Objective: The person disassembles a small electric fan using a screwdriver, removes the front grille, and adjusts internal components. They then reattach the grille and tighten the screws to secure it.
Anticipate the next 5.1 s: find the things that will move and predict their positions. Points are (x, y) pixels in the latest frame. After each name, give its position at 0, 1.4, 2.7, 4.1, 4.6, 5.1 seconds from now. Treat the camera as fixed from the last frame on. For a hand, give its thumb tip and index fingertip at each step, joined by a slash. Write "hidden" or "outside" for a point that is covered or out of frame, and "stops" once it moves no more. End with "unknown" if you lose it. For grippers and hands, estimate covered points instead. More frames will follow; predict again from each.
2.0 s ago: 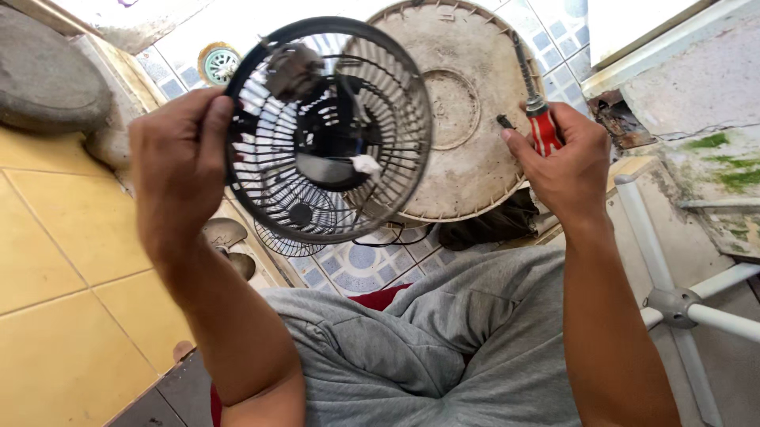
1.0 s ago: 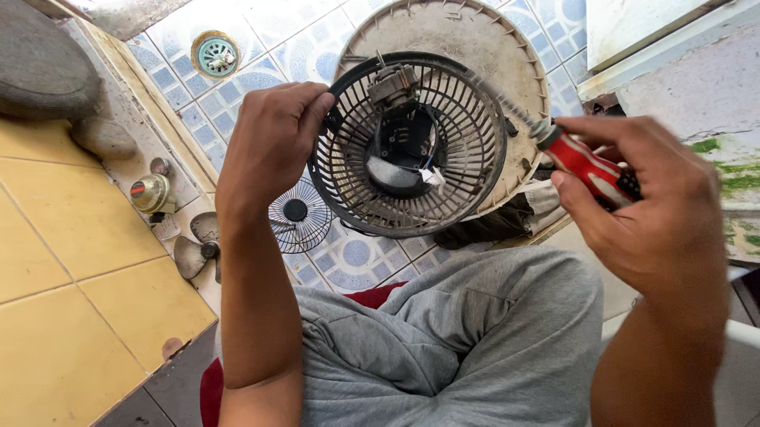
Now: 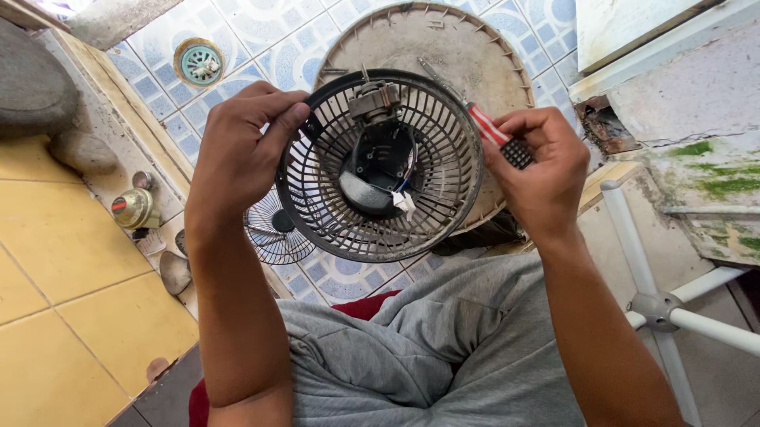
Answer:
red-handled screwdriver: (481, 121) (454, 130) (446, 125) stops
small metal fan motor: (374, 101) (381, 113) (356, 116) (340, 141) (331, 137) (336, 135)
left hand: (303, 106)/(311, 93) (312, 113)/(318, 103) (334, 147)/(312, 53) (332, 173)/(320, 74) (333, 174)/(325, 89) (332, 172)/(324, 84)
right hand: (484, 138)/(505, 127) (426, 206)/(430, 192) (438, 172)/(428, 164) (374, 164)/(375, 130) (371, 176)/(372, 157) (367, 146)/(365, 107)

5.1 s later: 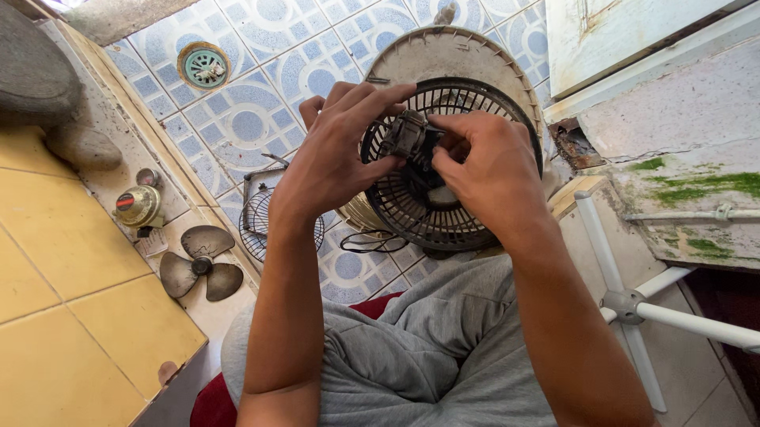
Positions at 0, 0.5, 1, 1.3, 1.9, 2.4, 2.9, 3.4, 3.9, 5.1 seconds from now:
black plastic fan rear grille housing: (450, 164) (451, 164) (452, 165) (451, 166) (453, 164) (456, 148) (447, 155) (449, 158) stops
left hand: (402, 170)/(412, 92) (403, 169)/(415, 90) (406, 176)/(417, 96) (406, 173)/(419, 108) (402, 175)/(410, 115) (394, 157)/(395, 98) (386, 155)/(387, 109) (389, 155)/(361, 108) (388, 159)/(362, 163) (389, 159)/(358, 166)
right hand: (434, 149)/(433, 115) (439, 154)/(435, 118) (438, 151)/(432, 120) (442, 165)/(439, 151) (428, 174)/(430, 160) (423, 167)/(431, 155) (425, 162)/(428, 147) (419, 161)/(425, 152) (418, 169)/(435, 154) (419, 161)/(424, 155)

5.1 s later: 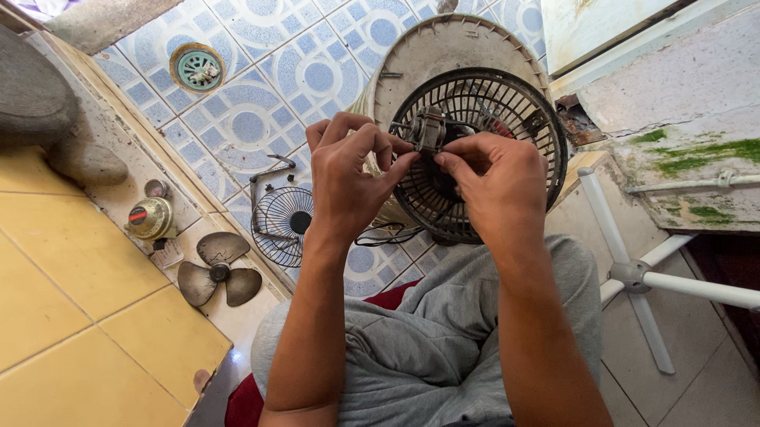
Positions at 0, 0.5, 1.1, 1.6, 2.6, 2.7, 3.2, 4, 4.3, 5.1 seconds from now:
right hand: (441, 156)/(445, 149) (438, 159)/(444, 147) (442, 153)/(445, 143) (441, 159)/(448, 149) (442, 152)/(450, 147) (444, 163)/(453, 145) (446, 147)/(447, 143) (440, 151)/(453, 94) (438, 150)/(440, 105) (442, 156)/(451, 144)

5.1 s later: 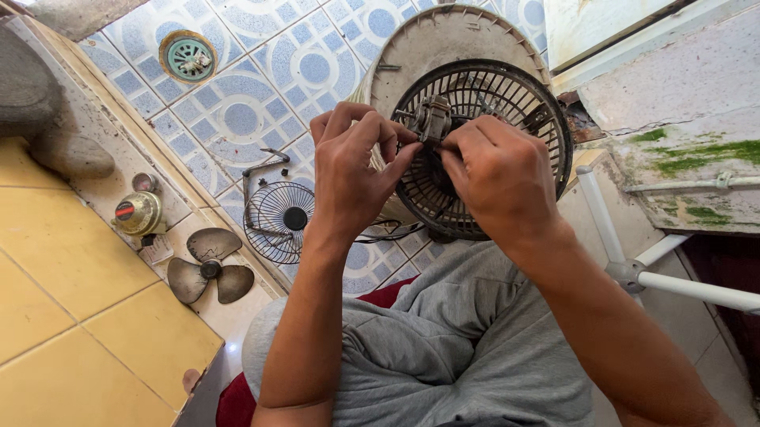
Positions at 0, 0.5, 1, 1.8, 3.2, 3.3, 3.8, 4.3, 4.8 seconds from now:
left hand: (413, 148)/(386, 158) (414, 149)/(386, 161) (417, 148)/(391, 162) (429, 146)/(401, 150) (430, 153)/(406, 158) stops
right hand: (443, 155)/(451, 143) (442, 152)/(448, 147) (481, 150)/(503, 108) (446, 156)/(456, 137) (445, 145)/(441, 156) (450, 145)/(443, 159) (452, 144)/(451, 158) (456, 143)/(448, 163) (448, 141)/(442, 158)

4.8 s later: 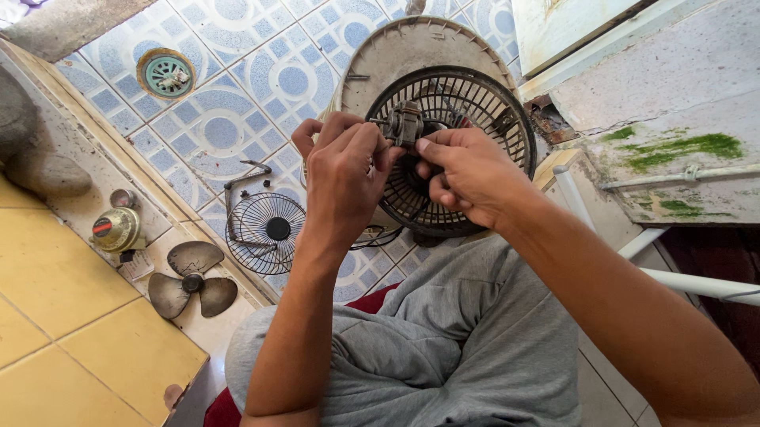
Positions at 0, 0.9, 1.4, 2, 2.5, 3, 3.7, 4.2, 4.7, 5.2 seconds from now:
left hand: (400, 151)/(380, 154) (400, 150)/(376, 153) (401, 150)/(377, 153) (400, 145)/(379, 149) (415, 148)/(376, 137) (417, 152)/(397, 100) stops
right hand: (422, 142)/(417, 159) (426, 144)/(421, 160) (419, 144)/(420, 156) (424, 149)/(420, 165) (476, 89)/(473, 74) (431, 105)/(425, 115) (429, 101)/(425, 117) (435, 107)/(429, 116) stops

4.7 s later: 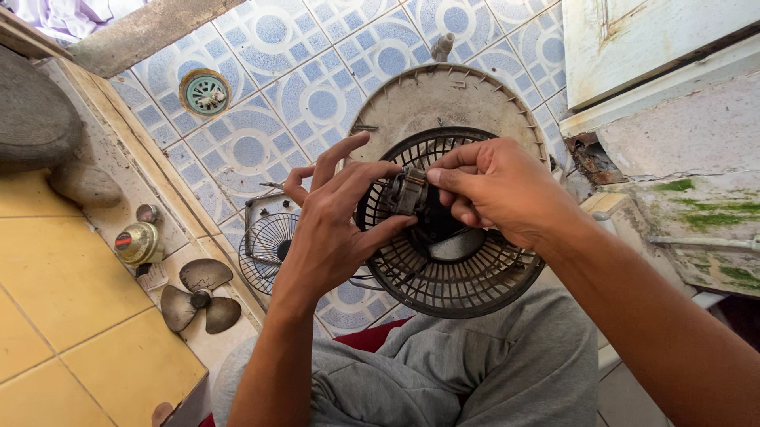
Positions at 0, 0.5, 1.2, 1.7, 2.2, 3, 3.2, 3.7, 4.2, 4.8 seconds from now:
right hand: (433, 172)/(429, 181) (437, 170)/(429, 180) (431, 170)/(425, 185) (435, 177)/(431, 183) (435, 172)/(429, 190) (434, 170)/(431, 181) (434, 169)/(432, 181) (440, 174)/(436, 181) (436, 169)/(435, 187) (504, 174)/(500, 158)

